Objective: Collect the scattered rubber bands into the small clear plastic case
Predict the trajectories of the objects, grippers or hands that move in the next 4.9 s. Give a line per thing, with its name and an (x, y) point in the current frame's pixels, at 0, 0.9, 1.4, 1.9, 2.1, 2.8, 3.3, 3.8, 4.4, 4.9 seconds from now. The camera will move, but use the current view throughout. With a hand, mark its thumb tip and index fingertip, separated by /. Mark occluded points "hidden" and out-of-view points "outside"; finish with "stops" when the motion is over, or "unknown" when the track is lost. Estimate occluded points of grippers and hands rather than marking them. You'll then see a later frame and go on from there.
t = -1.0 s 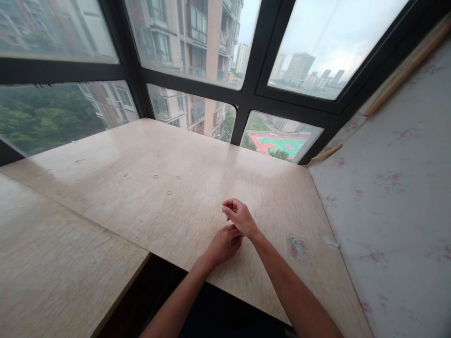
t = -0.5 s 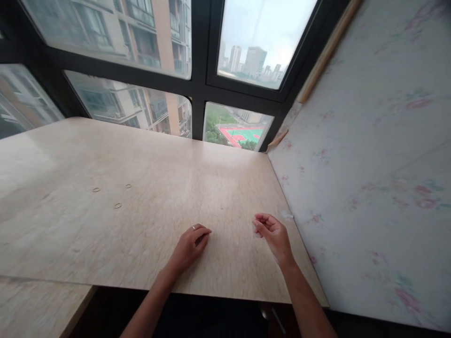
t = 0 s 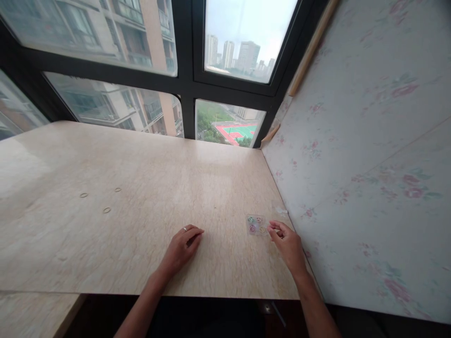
thin rubber band: (107, 209) (106, 212) (105, 213) (128, 210) (152, 214) (254, 217) hidden hidden hidden hidden
left hand: (199, 235)/(204, 234) (115, 214)/(119, 209) (104, 213)/(104, 217) (127, 209)/(126, 214) (147, 204)/(142, 209) (257, 218)/(255, 213) (263, 224)/(269, 219) (201, 223)/(205, 217) (147, 235)/(153, 232) (140, 237)/(148, 233)
right hand: (269, 226)/(269, 223) (256, 253)/(255, 244) unknown

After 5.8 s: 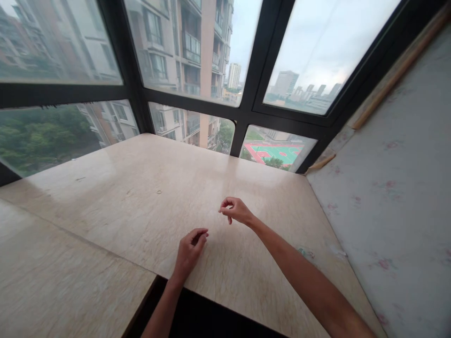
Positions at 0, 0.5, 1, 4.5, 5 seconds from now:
thin rubber band: (219, 211) (297, 254) (325, 262) hidden hidden
thin rubber band: (159, 192) (159, 192) (159, 192) (175, 192) (236, 206)
left hand: (206, 235)/(208, 232) (209, 234)/(206, 230) (209, 235)/(206, 230) (176, 193)/(174, 196) (238, 206)/(233, 206)
right hand: (221, 210)/(221, 212) (301, 252)/(299, 249) (332, 264)/(326, 260) unknown

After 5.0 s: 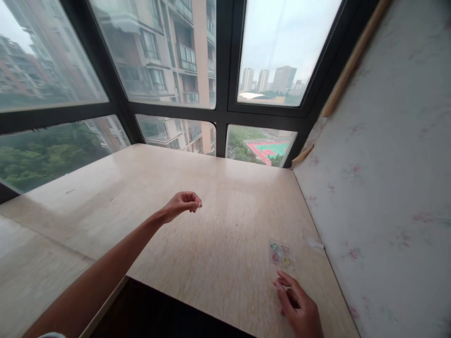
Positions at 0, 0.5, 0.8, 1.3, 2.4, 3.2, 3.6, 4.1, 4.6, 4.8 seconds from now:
clear plastic lid with white label: (315, 244) (315, 244) (315, 244) (315, 244) (310, 237) (284, 237) (285, 252) stops
thin rubber band: (201, 206) (277, 240) (291, 252) hidden hidden hidden hidden hidden hidden hidden
left hand: (200, 205)/(197, 205) (276, 238)/(276, 239) (286, 251)/(292, 255) (267, 239)/(274, 240) (221, 222)/(224, 222) (225, 224)/(227, 221) (275, 271)/(273, 232) (282, 267)/(284, 232) (283, 262)/(283, 233) (280, 261)/(280, 232)
right hand: (278, 286)/(276, 274) (279, 284)/(274, 273) (280, 284)/(274, 273) (279, 284)/(274, 274) (311, 251)/(302, 225) (298, 230)/(271, 230) (297, 240)/(268, 240) (293, 269)/(301, 235) (290, 261)/(292, 235) (289, 261)/(290, 234)

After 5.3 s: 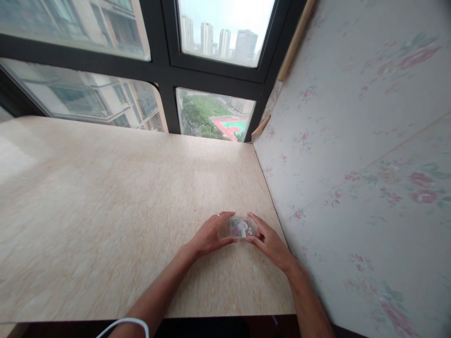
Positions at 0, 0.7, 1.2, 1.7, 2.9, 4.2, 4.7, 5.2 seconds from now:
small clear plastic case: (241, 228) (241, 228) (240, 228) (240, 228) (246, 231) (271, 242) stops
clear plastic lid with white label: (242, 226) (241, 227) (241, 227) (241, 227) (247, 230) (272, 240) stops
left hand: (237, 241)/(236, 215) (236, 240)/(235, 216) (236, 240)/(237, 218) (236, 240)/(235, 217) (242, 242)/(240, 220) (197, 255)/(203, 264) (170, 273)/(182, 276) (166, 276)/(181, 275)
right hand: (248, 236)/(247, 212) (248, 237)/(247, 213) (248, 236)/(248, 213) (249, 236)/(247, 212) (257, 246)/(257, 227) (198, 295)/(204, 281) (163, 316)/(176, 298) unknown

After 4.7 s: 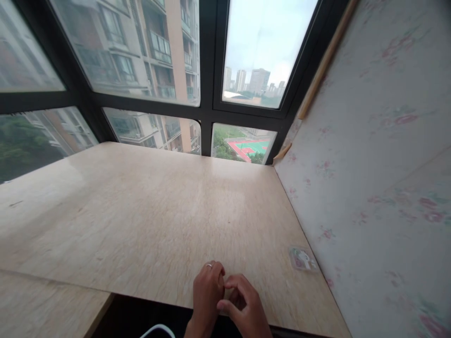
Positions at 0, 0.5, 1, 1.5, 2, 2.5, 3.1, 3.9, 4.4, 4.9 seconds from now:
left hand: (212, 273)/(221, 278) (210, 275)/(222, 276) (209, 276)/(218, 283) (214, 280)/(218, 287) (211, 275)/(217, 282) (214, 275)/(217, 279) (215, 276)/(217, 282) (215, 274)/(217, 281) (214, 274)/(217, 282) (210, 279)/(215, 284)

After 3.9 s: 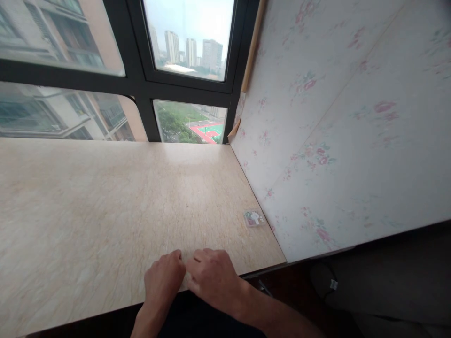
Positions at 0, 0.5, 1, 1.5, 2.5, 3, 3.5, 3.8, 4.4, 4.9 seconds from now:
small clear plastic case: (254, 219) (254, 219) (253, 219) (222, 218) (146, 251) (148, 253) (140, 258) (88, 268) (18, 247) outside
clear plastic lid with white label: (254, 217) (254, 217) (253, 218) (222, 217) (147, 249) (150, 251) (150, 244) (182, 227) (214, 239) (214, 238)
left hand: (174, 261)/(179, 266) (174, 261)/(179, 268) (170, 267)/(178, 269) (168, 259)/(176, 254) (141, 264)/(143, 238) (143, 266)/(145, 239) (122, 272)/(136, 240) (49, 277)/(86, 246) (45, 236)/(30, 238) (14, 232)/(9, 235)
right hand: (190, 272)/(192, 274) (260, 218)/(259, 226) (258, 230)/(249, 207) (221, 229)/(219, 203) (150, 264)/(151, 256) (153, 265)/(150, 258) (149, 253)/(145, 236) (181, 228)/(179, 223) (214, 230)/(209, 232) (214, 231)/(209, 232)

